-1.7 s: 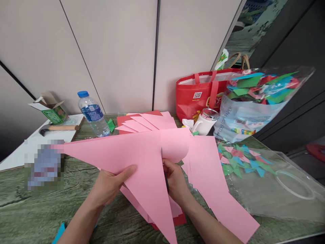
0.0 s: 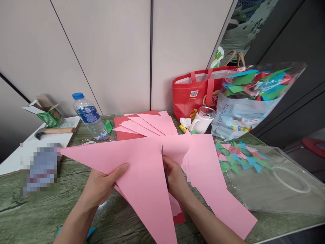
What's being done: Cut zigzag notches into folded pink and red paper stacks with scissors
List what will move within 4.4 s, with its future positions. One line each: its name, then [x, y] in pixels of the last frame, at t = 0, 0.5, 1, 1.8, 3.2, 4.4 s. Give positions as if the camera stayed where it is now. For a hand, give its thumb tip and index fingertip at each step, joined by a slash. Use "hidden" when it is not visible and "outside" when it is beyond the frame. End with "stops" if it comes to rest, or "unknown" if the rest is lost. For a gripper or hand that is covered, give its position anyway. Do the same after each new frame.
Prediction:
black-handled scissors: [165, 169] [165, 171] [165, 170] [167, 170] [163, 152] [216, 138]
folded pink paper sheet: [137, 167] [137, 167] [137, 168] [141, 170] [134, 140] hidden
rectangular pink paper strip: [176, 148] [176, 148] [175, 148] [178, 150] [159, 140] [208, 157]
left hand: [128, 165]/[124, 149] [128, 165]/[125, 149] [128, 165]/[125, 148] [130, 166]/[129, 156] [118, 151]/[121, 146] [115, 165]/[108, 152]
right hand: [152, 175]/[150, 164] [153, 175]/[152, 168] [155, 175]/[153, 169] [156, 172]/[155, 164] [152, 151]/[157, 147] [213, 139]/[214, 137]

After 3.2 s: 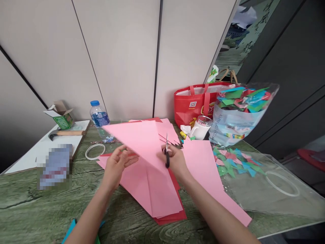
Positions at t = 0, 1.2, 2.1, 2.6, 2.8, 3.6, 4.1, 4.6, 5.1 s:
black-handled scissors: [167, 153] [214, 144] [159, 188] [164, 169] [177, 153] [174, 158] [165, 167] [163, 171] [165, 169]
folded pink paper sheet: [150, 186] [150, 186] [143, 173] [138, 160] [135, 148] [136, 135] [115, 130] [122, 140] [118, 156]
rectangular pink paper strip: [164, 142] [207, 160] [200, 162] stops
left hand: [129, 150]/[130, 146] [123, 164]/[116, 152] [127, 154]/[126, 165] [136, 160]/[137, 162] [132, 154]/[135, 155] [144, 162]/[141, 171] [135, 154]/[133, 158] [149, 164]/[146, 175] [152, 169]/[149, 170]
right hand: [158, 152]/[161, 149] [211, 144]/[212, 142] [154, 193]/[153, 191] [157, 167]/[158, 157] [166, 155]/[171, 145] [164, 159]/[168, 154] [157, 173]/[157, 164] [151, 173]/[157, 169] [155, 169]/[160, 167]

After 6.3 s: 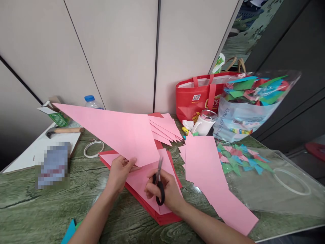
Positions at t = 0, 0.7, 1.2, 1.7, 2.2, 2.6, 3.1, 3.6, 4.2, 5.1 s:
black-handled scissors: [158, 180] [150, 186] [152, 185] [153, 185] [152, 184] [153, 184] stops
folded pink paper sheet: [122, 134] [107, 123] [116, 126] [116, 127] [116, 127] [115, 127] [114, 127] [114, 127] [123, 129] [122, 130]
left hand: [140, 157]/[137, 156] [135, 155]/[134, 161] [145, 162]/[144, 171] [145, 163]/[144, 171] [146, 163]/[144, 173] [147, 163]/[144, 172] [146, 163]/[144, 172] [145, 164]/[144, 172] [150, 167]/[146, 176] [149, 167]/[146, 175]
right hand: [146, 188]/[149, 179] [142, 210]/[142, 186] [144, 208]/[147, 188] [145, 208]/[146, 186] [144, 207]/[148, 188] [143, 206]/[145, 186] [142, 202]/[146, 188] [142, 202]/[147, 190] [142, 203]/[151, 187] [143, 197]/[149, 186]

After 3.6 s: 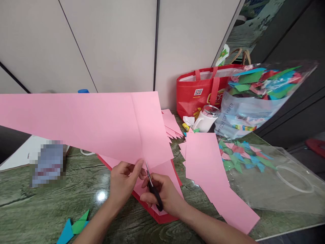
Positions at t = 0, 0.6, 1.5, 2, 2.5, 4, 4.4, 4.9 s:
folded pink paper sheet: [110, 124] [119, 126] [118, 127] [115, 128] [124, 134] [128, 142] stops
left hand: [143, 162]/[142, 171] [149, 166]/[144, 175] [148, 166]/[145, 174] [148, 167]/[142, 173] [137, 160]/[137, 166] [145, 167]/[144, 174] [146, 168]/[145, 172] [146, 168]/[145, 171]
right hand: [140, 203]/[145, 189] [140, 204]/[150, 187] [141, 198]/[147, 185] [142, 193]/[149, 187] [142, 205]/[144, 184] [143, 194]/[148, 186] stops

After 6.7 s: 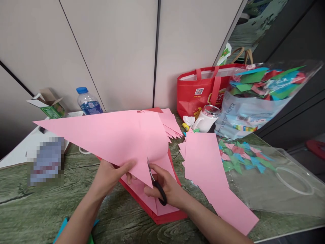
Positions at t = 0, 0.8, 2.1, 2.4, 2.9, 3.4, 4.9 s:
black-handled scissors: [154, 182] [158, 184] [158, 180] [158, 180] [159, 178] [159, 179] [160, 173]
folded pink paper sheet: [119, 138] [121, 139] [126, 143] [126, 143] [126, 143] [128, 143] [129, 149]
left hand: [136, 163]/[132, 171] [141, 166]/[135, 179] [145, 170]/[143, 181] [146, 171]/[142, 181] [145, 171]/[142, 181] [130, 155]/[130, 152] [137, 166]/[135, 154]
right hand: [144, 193]/[139, 169] [142, 191]/[143, 181] [142, 189]/[145, 178] [143, 188]/[146, 179] [143, 186]/[148, 181] [146, 185]/[149, 180] [145, 185]/[148, 174]

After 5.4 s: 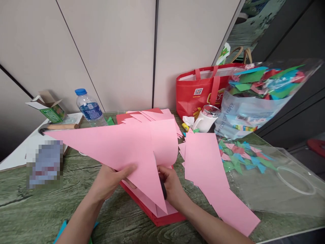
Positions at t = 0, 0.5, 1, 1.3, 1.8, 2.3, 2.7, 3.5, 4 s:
black-handled scissors: [160, 176] [160, 176] [162, 176] [162, 176] [163, 175] [164, 173] [165, 171] stops
folded pink paper sheet: [128, 150] [128, 150] [132, 155] [133, 155] [133, 155] [135, 152] [137, 158] stops
left hand: [135, 166]/[134, 156] [130, 159]/[128, 150] [134, 162]/[132, 154] [134, 162]/[132, 154] [134, 163]/[133, 153] [115, 152]/[123, 151] [131, 160]/[128, 151] [131, 162]/[129, 152] [132, 162]/[130, 154]
right hand: [146, 184]/[151, 180] [148, 185]/[149, 176] [148, 182]/[148, 169] [148, 182]/[148, 169] [149, 179]/[150, 173] [152, 177]/[153, 160] [151, 176]/[151, 164] [155, 176]/[156, 167] [156, 177]/[155, 169]

